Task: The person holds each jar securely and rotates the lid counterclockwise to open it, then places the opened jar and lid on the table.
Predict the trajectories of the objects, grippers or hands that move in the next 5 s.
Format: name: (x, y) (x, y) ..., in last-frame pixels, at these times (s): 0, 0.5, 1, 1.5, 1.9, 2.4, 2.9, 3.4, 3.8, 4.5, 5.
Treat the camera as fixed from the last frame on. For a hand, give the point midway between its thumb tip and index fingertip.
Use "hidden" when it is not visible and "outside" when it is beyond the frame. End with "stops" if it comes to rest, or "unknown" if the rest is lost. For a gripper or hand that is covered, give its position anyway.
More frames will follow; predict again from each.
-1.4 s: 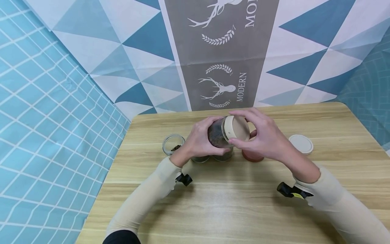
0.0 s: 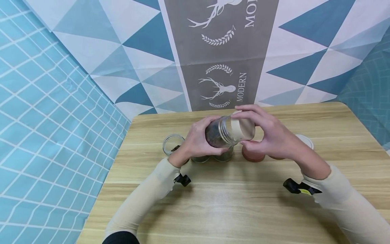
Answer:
beige jar lid: (243, 127) (258, 120) (277, 114) (280, 115) (280, 122) (285, 116) (288, 113) (283, 120) (281, 126) stops
right hand: (235, 130) (250, 122) (268, 113) (272, 117) (271, 127) (277, 119) (280, 115) (277, 122) (275, 129) (272, 131) (272, 130)

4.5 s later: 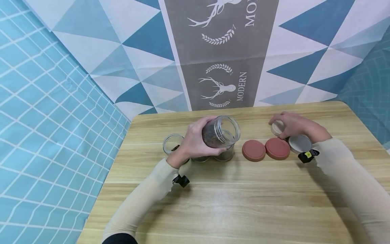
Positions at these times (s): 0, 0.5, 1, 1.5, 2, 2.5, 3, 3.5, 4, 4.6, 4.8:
glass jar with dark contents: (221, 132) (220, 129) (213, 124) (200, 121) (184, 119) (166, 117) (152, 120) (147, 120) (149, 121) (154, 126) (155, 128)
left hand: (218, 134) (218, 130) (213, 126) (202, 122) (185, 120) (168, 118) (151, 117) (146, 117) (147, 120) (153, 124) (153, 126)
right hand: (273, 131) (272, 129) (272, 129) (271, 129) (271, 129) (271, 129) (271, 129) (271, 128) (270, 122) (269, 117) (269, 118)

